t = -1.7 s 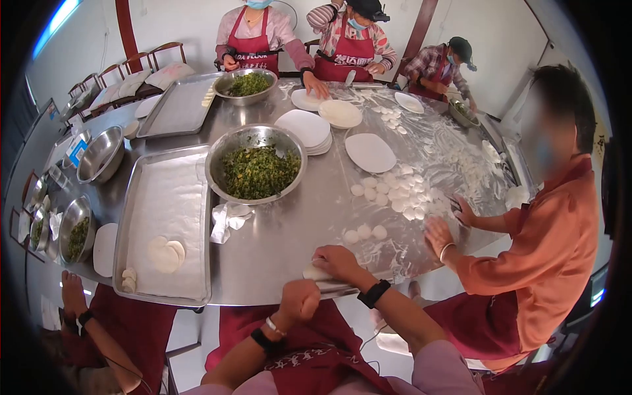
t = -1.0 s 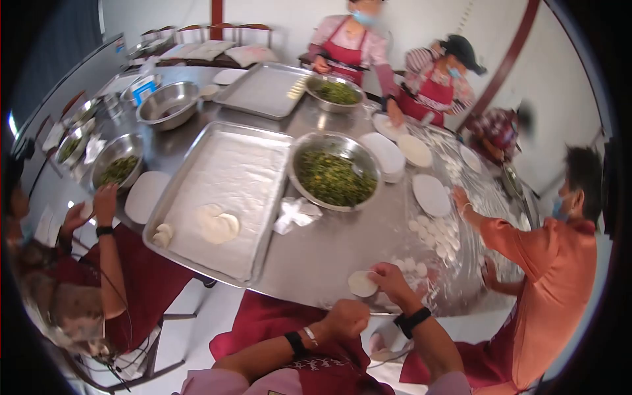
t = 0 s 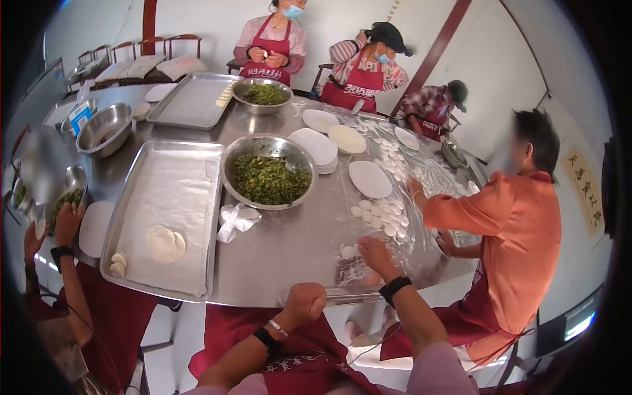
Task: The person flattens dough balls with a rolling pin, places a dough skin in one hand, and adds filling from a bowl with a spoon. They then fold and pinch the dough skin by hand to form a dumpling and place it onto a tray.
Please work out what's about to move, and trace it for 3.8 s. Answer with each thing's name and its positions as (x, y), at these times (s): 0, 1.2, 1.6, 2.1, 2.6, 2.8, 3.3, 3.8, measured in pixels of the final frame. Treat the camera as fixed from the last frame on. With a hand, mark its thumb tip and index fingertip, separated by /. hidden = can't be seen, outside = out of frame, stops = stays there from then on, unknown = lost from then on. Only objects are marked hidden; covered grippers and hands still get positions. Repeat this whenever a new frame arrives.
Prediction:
metal rolling pin: (348, 294) (346, 298) (346, 279) (350, 302) (353, 303) (341, 287) (349, 301) (349, 303)
white dough piece: hidden (332, 277) (331, 274) (327, 285) (325, 282) (328, 281) (318, 283) (316, 283)
left hand: (324, 296)/(319, 301) (325, 295)/(322, 302) (323, 260)/(324, 268) (329, 302)/(324, 307) (331, 311)/(324, 314) (321, 278)/(321, 285) (329, 306)/(324, 310) (329, 306)/(324, 311)
right hand: (359, 247)/(360, 243) (327, 278)/(329, 272) (329, 267)/(328, 265) (325, 277)/(326, 274) (323, 275)/(323, 272) (325, 273)/(325, 272) (323, 275)/(322, 273) (319, 276)/(319, 273)

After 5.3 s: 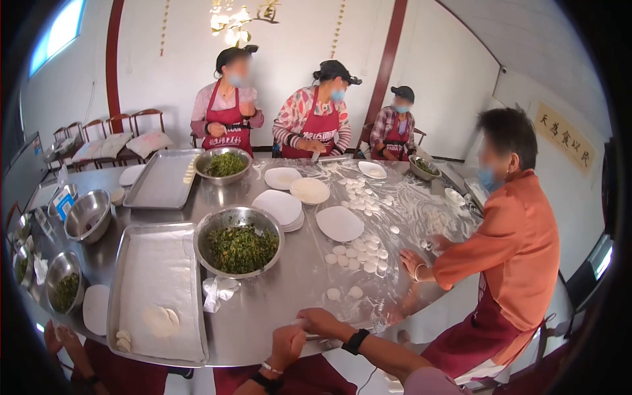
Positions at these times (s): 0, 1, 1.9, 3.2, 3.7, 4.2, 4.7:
metal rolling pin: (318, 337) (317, 331) (329, 344) (334, 333) (325, 324) (326, 354) (322, 346)
white dough piece: (309, 330) (310, 325) (302, 335) (299, 336) (306, 331) (304, 332) (153, 302)
left hand: (302, 335)/(301, 341) (300, 322)/(300, 329) (312, 354)/(308, 360) (308, 346)/(307, 353) (297, 318)/(300, 326) (313, 365)/(310, 369) (312, 353)/(309, 354)
right hand: (300, 324)/(301, 320) (305, 322)/(305, 319) (300, 325)/(302, 323) (303, 322)/(304, 319) (310, 317)/(310, 315) (299, 321)/(300, 322) (227, 295)/(227, 296)

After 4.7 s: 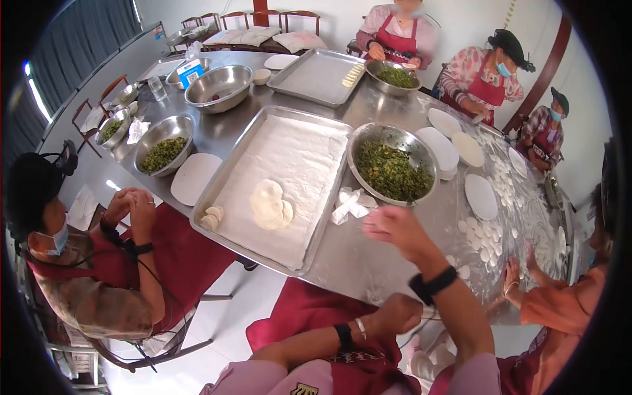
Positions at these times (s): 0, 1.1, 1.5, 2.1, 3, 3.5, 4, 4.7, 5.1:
metal rolling pin: (431, 313) (439, 306) (438, 293) (436, 303) (438, 289) (438, 289) (438, 291) (435, 305) (437, 290)
white dough piece: (449, 261) (416, 283) (413, 283) (411, 283) (411, 280) (412, 280) (411, 279) (403, 279) (409, 280)
left hand: (417, 315)/(414, 315) (421, 291)/(415, 297) (424, 277)/(418, 284) (419, 294)/(412, 299) (427, 271)/(422, 279) (428, 269)/(422, 277) (427, 270)/(423, 279) (418, 296)/(412, 301) (427, 273)/(423, 279)
right hand: (378, 216)/(373, 216) (423, 280)/(427, 278) (424, 275)/(425, 273) (423, 277)/(424, 274) (423, 270)/(424, 268) (423, 270)/(423, 267) (424, 271)/(424, 270) (418, 274)/(419, 272) (425, 272)/(425, 270)

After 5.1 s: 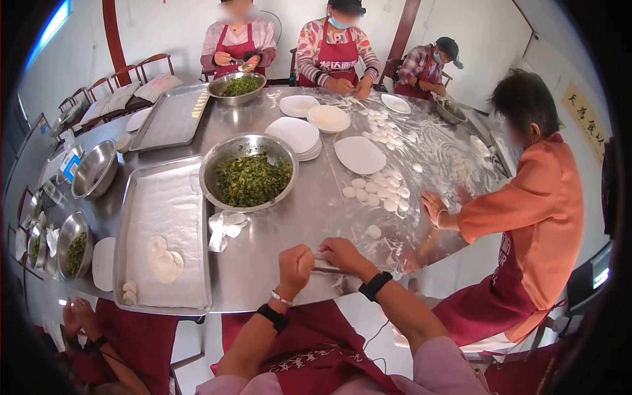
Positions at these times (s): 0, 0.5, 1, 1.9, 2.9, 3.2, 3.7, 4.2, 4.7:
metal rolling pin: (332, 270) (331, 270) (325, 280) (332, 296) (349, 275) (348, 277) (343, 282) (343, 293) (342, 294)
white dough piece: (322, 266) (322, 265) (338, 269) (162, 263) stops
white dough piece: (373, 232) (373, 232) (373, 232) hidden (368, 235) (351, 243) (327, 269) (323, 273) (319, 271)
left hand: (309, 259)/(310, 266) (309, 262)/(309, 269) (308, 267)/(306, 272) (314, 299)/(308, 301) (310, 279)/(311, 285) (310, 282)/(312, 287) (316, 275)/(316, 281) (314, 293)/(314, 299) (316, 294)/(316, 299)
right hand: (323, 255)/(324, 252) (322, 257)/(323, 254) (322, 262)/(324, 259) (237, 225)/(237, 227) (369, 237)/(376, 230) (349, 245)/(353, 239) (324, 264)/(322, 259) (322, 267)/(321, 262) (318, 265)/(319, 258)

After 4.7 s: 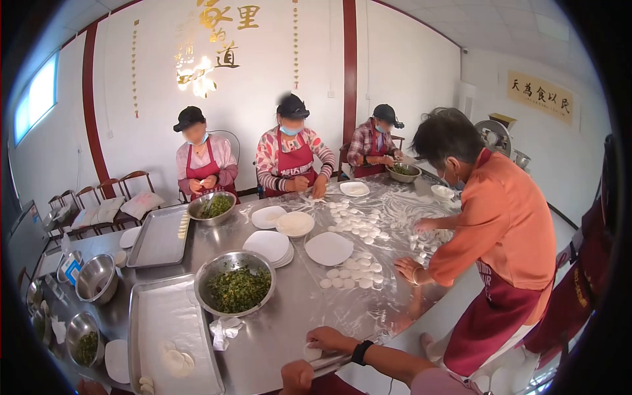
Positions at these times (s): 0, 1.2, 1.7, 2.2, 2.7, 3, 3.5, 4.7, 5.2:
metal rolling pin: (330, 362) (327, 357) (328, 359) (325, 358) (321, 355) (315, 347) (316, 347) (323, 351) (317, 363)
white dough piece: (312, 352) (308, 351) (311, 351) (307, 349) (307, 350) (312, 347) (312, 349) (308, 351) (295, 351)
left hand: (307, 366)/(309, 371) (304, 362)/(306, 367) (305, 365)/(306, 372) (307, 369)/(308, 374) (302, 363)/(303, 368) (293, 341)/(296, 347) (295, 343)/(298, 349) (302, 358)/(303, 362) (311, 375)/(308, 377)
right hand: (310, 347)/(310, 342) (309, 344)/(309, 341) (315, 345)/(314, 343) (309, 344)/(310, 342) (306, 344)/(307, 342) (310, 340)/(311, 338) (310, 342)/(312, 340) (312, 343)/(313, 343) (297, 345)/(296, 344)

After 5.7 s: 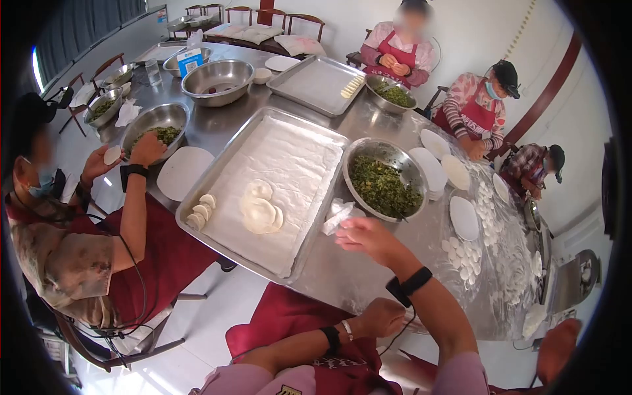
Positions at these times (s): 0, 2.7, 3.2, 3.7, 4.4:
metal rolling pin: (415, 323) hidden hidden (451, 340) (447, 342)

